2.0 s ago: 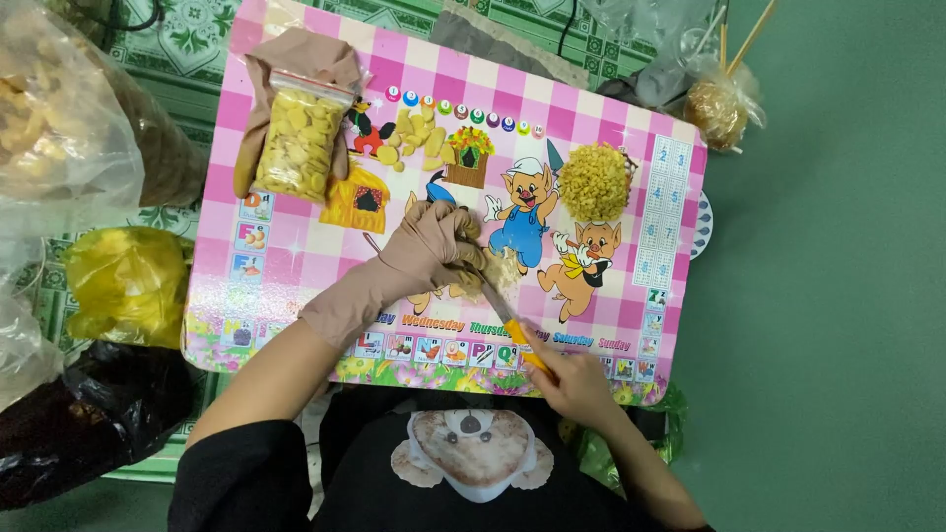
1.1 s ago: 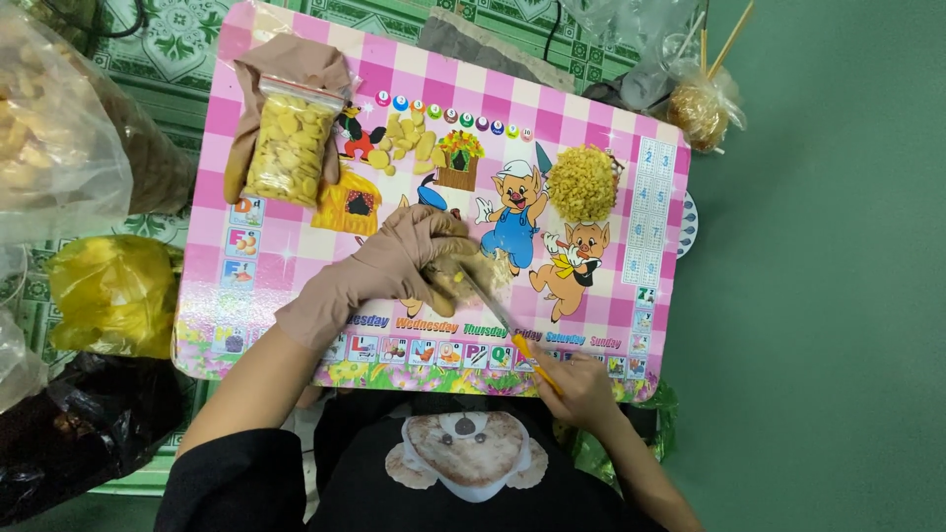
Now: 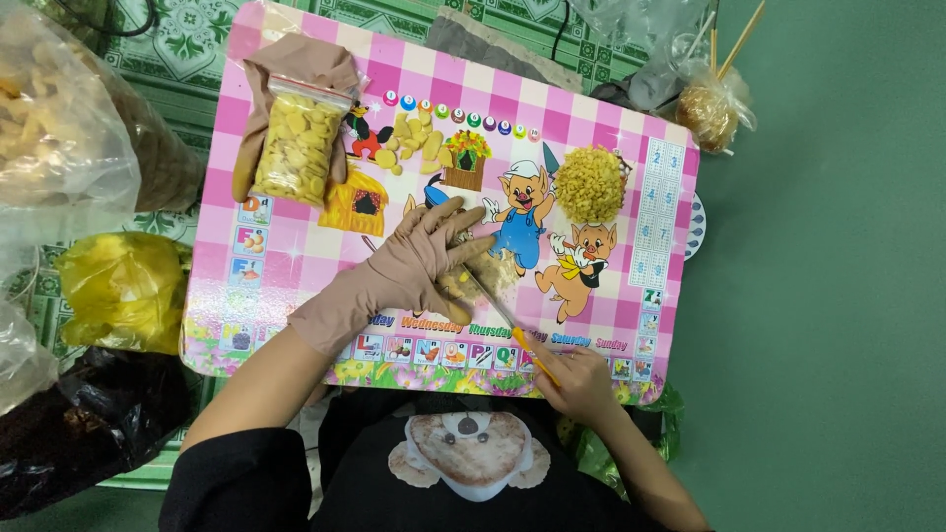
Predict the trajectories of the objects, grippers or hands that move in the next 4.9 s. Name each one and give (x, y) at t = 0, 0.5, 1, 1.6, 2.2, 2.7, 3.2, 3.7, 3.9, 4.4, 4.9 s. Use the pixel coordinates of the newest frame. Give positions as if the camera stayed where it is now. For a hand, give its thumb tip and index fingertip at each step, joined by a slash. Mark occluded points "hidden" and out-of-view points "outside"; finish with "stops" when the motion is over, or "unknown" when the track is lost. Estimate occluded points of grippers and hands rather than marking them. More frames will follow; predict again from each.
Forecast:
knife with orange handle: (513, 325) (515, 324) (516, 325) (528, 322) (553, 335) (570, 307) (518, 326) (517, 324) (515, 323) (518, 322) (524, 322)
left hand: (465, 334)/(494, 241) (482, 312)/(494, 237) (469, 289)/(479, 265) (472, 289)/(474, 264) (468, 303)/(470, 265) (486, 304)/(470, 263) (482, 248)/(472, 215) (482, 249)/(472, 217) (483, 250)/(471, 216) (481, 258)/(479, 240) (480, 284)/(478, 268)
right hand: (542, 370)/(527, 340) (544, 368)/(529, 333) (547, 372)/(526, 334) (562, 364)/(536, 324) (598, 383)/(575, 342) (580, 360)/(579, 314) (539, 366)/(523, 334) (537, 364)/(519, 331) (533, 365)/(517, 334) (535, 361)/(524, 327) (543, 358)/(531, 320)

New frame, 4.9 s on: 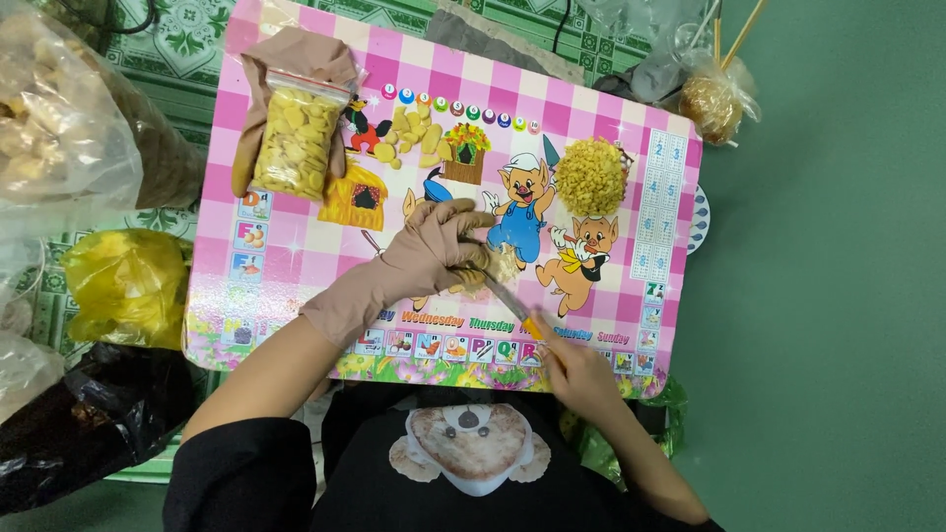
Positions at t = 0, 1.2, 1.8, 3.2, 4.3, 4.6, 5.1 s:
knife with orange handle: (525, 316) (546, 322) (538, 321) hidden (594, 243) (603, 241) (623, 204)
left hand: (479, 278)/(477, 262) (478, 288)/(471, 266) (483, 293)/(480, 261) (474, 287)/(482, 215) (459, 261)/(468, 192) (459, 253)/(465, 185) (371, 144)/(374, 128)
right hand: (543, 352)/(531, 314) (573, 358)/(558, 324) (565, 350)/(548, 319) (643, 282)/(635, 251) (614, 276)/(605, 250) (622, 272)/(614, 249) (630, 257)/(620, 233)

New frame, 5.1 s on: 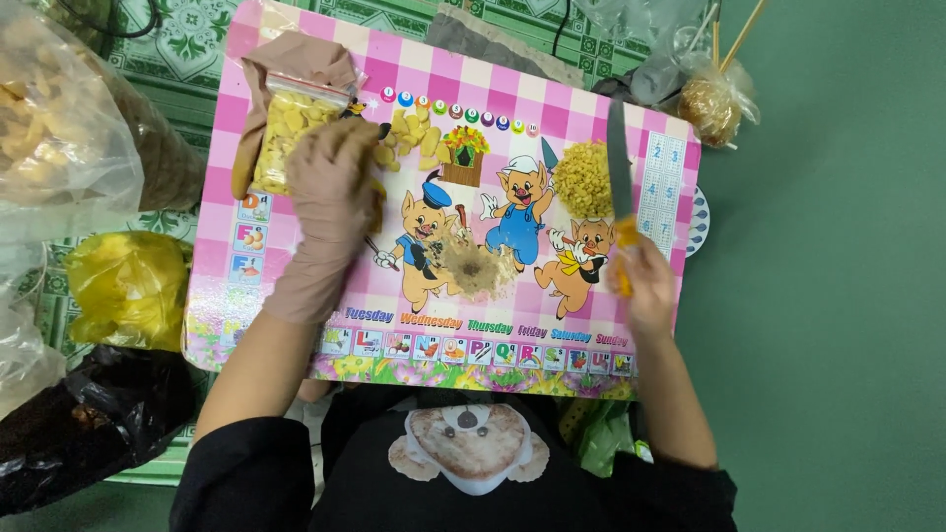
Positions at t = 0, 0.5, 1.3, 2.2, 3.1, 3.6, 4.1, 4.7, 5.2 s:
knife with orange handle: (622, 207) (577, 196) (576, 223) (516, 246) (522, 244) (524, 242) (519, 242) (515, 247) (515, 262)
yellow ginger slice: hidden hidden (504, 212) (499, 209) hidden hidden (492, 215) (492, 222) (496, 232)
left hand: (372, 146)/(375, 131) (402, 164)/(396, 157) (502, 218)/(503, 227) (489, 220)/(500, 212) (493, 225)/(505, 211) (516, 227)/(521, 207) (519, 230)/(523, 210) (509, 232)/(514, 212) (508, 244)/(512, 228)
right hand: (629, 260)/(620, 235) (578, 234)/(565, 226) (557, 261)/(554, 240) (525, 263)/(524, 258) (533, 260)/(531, 252) (534, 259)/(531, 255) (531, 262)/(526, 257) (529, 263)/(521, 269) (533, 268)/(520, 295)

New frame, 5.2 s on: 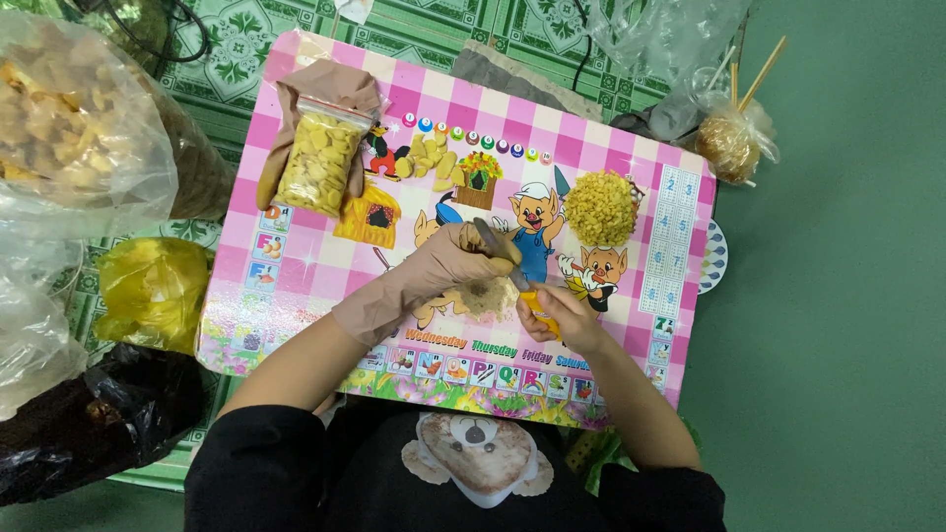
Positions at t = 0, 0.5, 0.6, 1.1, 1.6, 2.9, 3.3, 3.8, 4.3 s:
left hand: (512, 264)/(517, 249) (498, 254)/(506, 265) (507, 267)/(508, 251) (499, 247)/(520, 249) (506, 259)/(518, 258) (503, 257)/(509, 267) (510, 280)/(517, 259) (514, 280)/(523, 255) (518, 278)/(514, 248)
right hand: (538, 290)/(524, 317) (540, 291)/(524, 314) (539, 293)/(524, 311) (538, 296)/(532, 296) (538, 305)/(536, 294) (531, 314)/(531, 298) (531, 311)/(531, 294) (531, 305)/(528, 294) (527, 294)/(532, 285)

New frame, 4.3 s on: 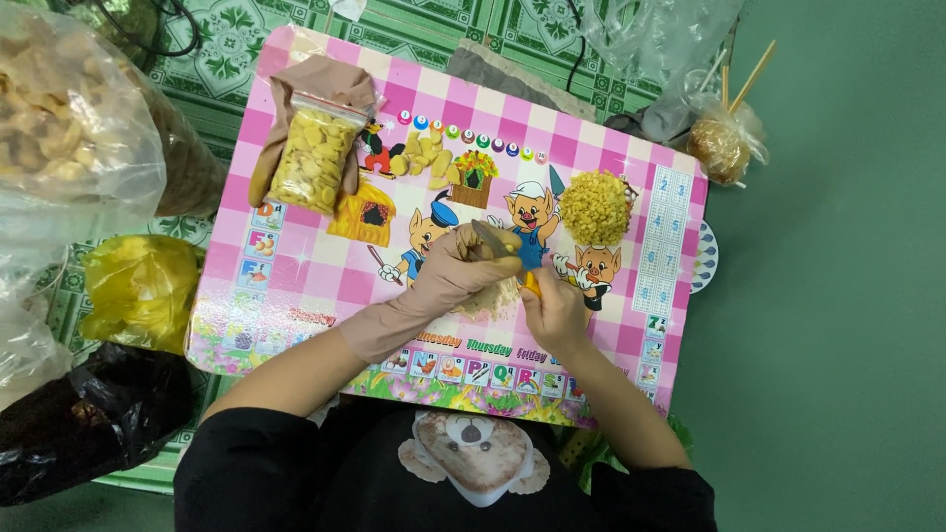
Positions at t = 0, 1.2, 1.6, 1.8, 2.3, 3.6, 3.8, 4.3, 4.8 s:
left hand: (514, 277)/(510, 248) (502, 258)/(514, 266) (498, 255)/(512, 263) (499, 257)/(513, 263) stops

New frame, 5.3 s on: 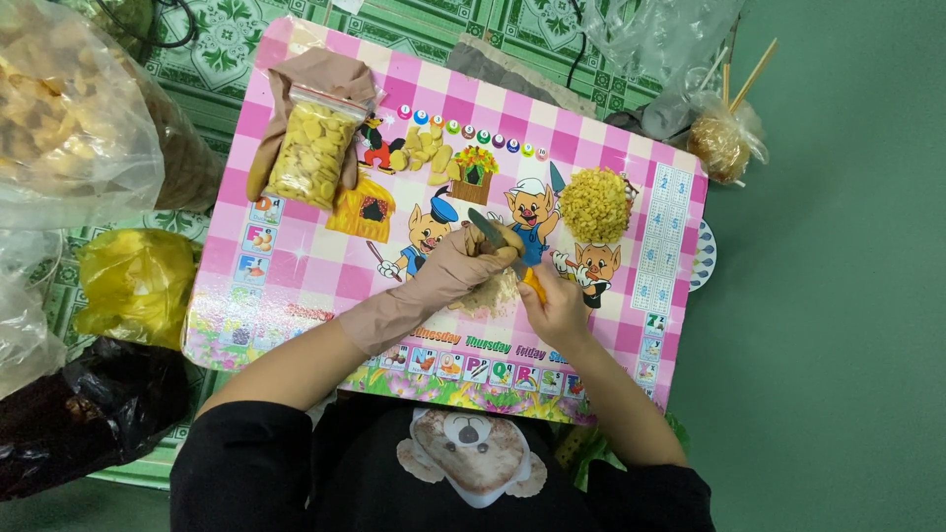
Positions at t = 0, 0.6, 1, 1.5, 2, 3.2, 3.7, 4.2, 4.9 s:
left hand: (504, 264)/(519, 260) (502, 257)/(512, 242) (511, 251)/(514, 246) (502, 238)/(511, 248) (502, 234)/(510, 246) (504, 229)/(506, 247) (505, 229)/(505, 252) (505, 230)/(503, 256) (502, 205)/(512, 236)

